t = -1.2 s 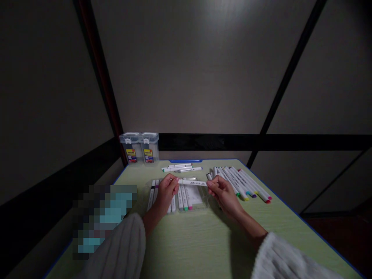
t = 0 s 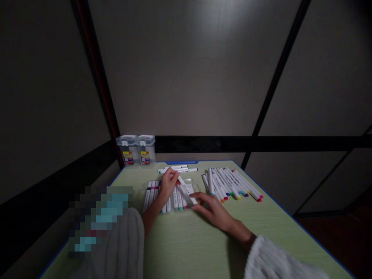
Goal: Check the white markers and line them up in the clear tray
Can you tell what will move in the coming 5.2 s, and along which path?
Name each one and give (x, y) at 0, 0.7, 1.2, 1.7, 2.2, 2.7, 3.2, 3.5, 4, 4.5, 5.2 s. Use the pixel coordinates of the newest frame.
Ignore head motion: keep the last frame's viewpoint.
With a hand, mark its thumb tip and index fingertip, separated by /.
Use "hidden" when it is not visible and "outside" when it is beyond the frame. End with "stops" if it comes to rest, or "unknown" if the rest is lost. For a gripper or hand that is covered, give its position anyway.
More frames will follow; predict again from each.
white marker with lime cap: (185, 188) (186, 190) (186, 191) (187, 192) (187, 195) stops
left hand: (182, 173)/(177, 175) (187, 184)/(185, 172) (187, 186)/(185, 174) (188, 193)/(186, 175) (187, 196)/(184, 171) (187, 195)/(181, 170) (187, 195)/(183, 172) (187, 197)/(185, 176) (180, 179)/(181, 170) (179, 175)/(179, 174) (177, 176)/(176, 175)
right hand: (193, 207)/(189, 199) (190, 208)/(184, 198) (189, 212)/(185, 201) (189, 211)/(186, 204) (190, 212)/(188, 205) (190, 211)/(187, 204) (189, 211)/(187, 204) (190, 213)/(187, 206) stops

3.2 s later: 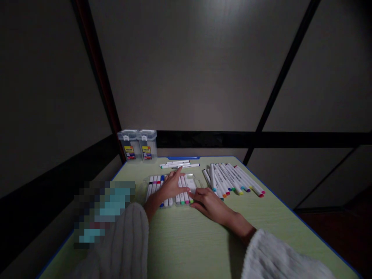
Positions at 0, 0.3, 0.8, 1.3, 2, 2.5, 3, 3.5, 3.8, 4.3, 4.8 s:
white marker with dark blue cap: (189, 166) (189, 166) (189, 166) (188, 165) (189, 167) (191, 169) (198, 179) (197, 180) (197, 180) (195, 177) (188, 178)
left hand: (188, 190)/(185, 167) (188, 191)/(186, 170) (182, 174)/(182, 165) (181, 170)/(181, 169) (179, 171)/(178, 170) (181, 174)/(177, 175) (185, 177)/(184, 178) (184, 174)/(181, 179) (185, 175)/(182, 179) (184, 175)/(180, 174) (178, 170)/(176, 170)
right hand: (191, 205)/(189, 199) (192, 207)/(188, 200) (191, 211)/(189, 200) (191, 211)/(189, 200) (191, 209)/(188, 199) (205, 179)/(204, 173) (211, 175)/(213, 184) (211, 177)/(214, 185) (211, 177)/(214, 184) (209, 180)/(208, 179) (197, 191)/(197, 183)

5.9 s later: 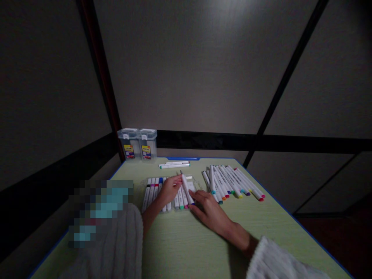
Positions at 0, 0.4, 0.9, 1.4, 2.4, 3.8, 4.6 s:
white marker with dark blue cap: (187, 189) (188, 192) (190, 193) (191, 193) (192, 193) (205, 183) (204, 183)
left hand: (182, 185)/(186, 176) (180, 187)/(190, 181) (180, 190)/(193, 181) (179, 192)/(194, 182) (180, 193)/(194, 184) (178, 193)/(191, 185) (179, 193)/(191, 186)
right hand: (191, 205)/(187, 194) (190, 205)/(189, 197) (192, 204)/(192, 200) (193, 203)/(192, 197) (190, 210)/(192, 198) (205, 192)/(204, 196) (201, 198)/(202, 201)

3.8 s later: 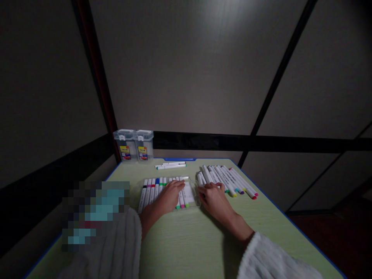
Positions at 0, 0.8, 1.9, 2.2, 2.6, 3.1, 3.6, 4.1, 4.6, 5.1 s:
white marker with green cap: (170, 167) (170, 167) (172, 166) (171, 166) (172, 168) (172, 167) (180, 169) (192, 178) (191, 185) (189, 184)
left hand: (175, 194)/(187, 186) (175, 193)/(187, 186) (162, 168)/(163, 165) (163, 169)/(163, 167) (164, 173)/(165, 170) (165, 170)/(167, 169) (172, 175)/(172, 175) (178, 180)/(176, 182) (178, 179)/(178, 187) (175, 176)/(172, 188)
right hand: (201, 192)/(200, 196) (197, 197)/(198, 201) (190, 203)/(192, 209) (191, 203)/(193, 209) (191, 203)/(193, 209) (191, 202)/(193, 209) (193, 198)/(191, 201) (209, 176)/(207, 177) (210, 176)/(210, 181) (208, 177)/(208, 184)

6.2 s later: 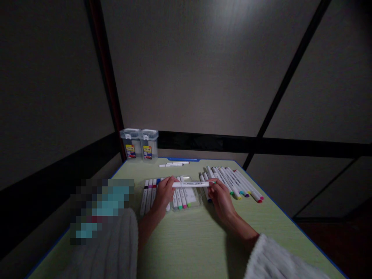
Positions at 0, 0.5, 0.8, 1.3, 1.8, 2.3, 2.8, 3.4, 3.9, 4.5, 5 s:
white marker with green cap: (191, 184) (191, 182) (190, 183) (188, 182) (184, 185) (184, 185) (185, 188) (187, 189) (189, 186) stops
left hand: (177, 177)/(178, 182) (175, 180)/(176, 181) (175, 178)/(175, 181) (171, 174)/(171, 180) (174, 177)/(168, 170) (178, 179)/(172, 169) (179, 187)/(177, 171) (180, 192)/(185, 179) (181, 194)/(189, 184) stops
right hand: (210, 182)/(209, 183) (207, 184)/(207, 182) (206, 183)/(206, 184) (201, 186)/(202, 185) (195, 193)/(196, 192) (192, 201)/(185, 191) (192, 203)/(187, 197) (190, 204)/(187, 195) stops

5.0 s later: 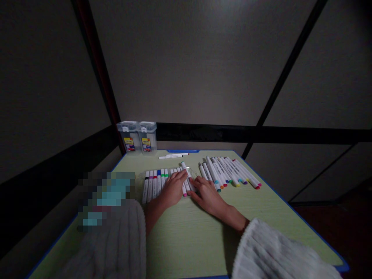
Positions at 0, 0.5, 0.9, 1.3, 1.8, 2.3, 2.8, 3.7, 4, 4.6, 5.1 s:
white marker with green cap: (188, 177) (189, 177) (190, 177) (190, 176) (186, 175) (199, 169) stops
left hand: (181, 185)/(190, 174) (181, 186)/(190, 173) (181, 185)/(190, 173) (180, 185)/(189, 173) (179, 182)/(185, 169) (180, 182)/(186, 173) (179, 183)/(186, 174) (170, 163)/(168, 156) (169, 162)/(167, 157) (165, 163)/(167, 163) (166, 163)/(167, 164)
right hand: (190, 191)/(189, 183) (190, 191)/(187, 183) (189, 190)/(188, 182) (190, 191)/(189, 184) (192, 188)/(186, 184) (204, 181)/(200, 178) (203, 182)/(203, 180) (201, 180)/(202, 182) stops

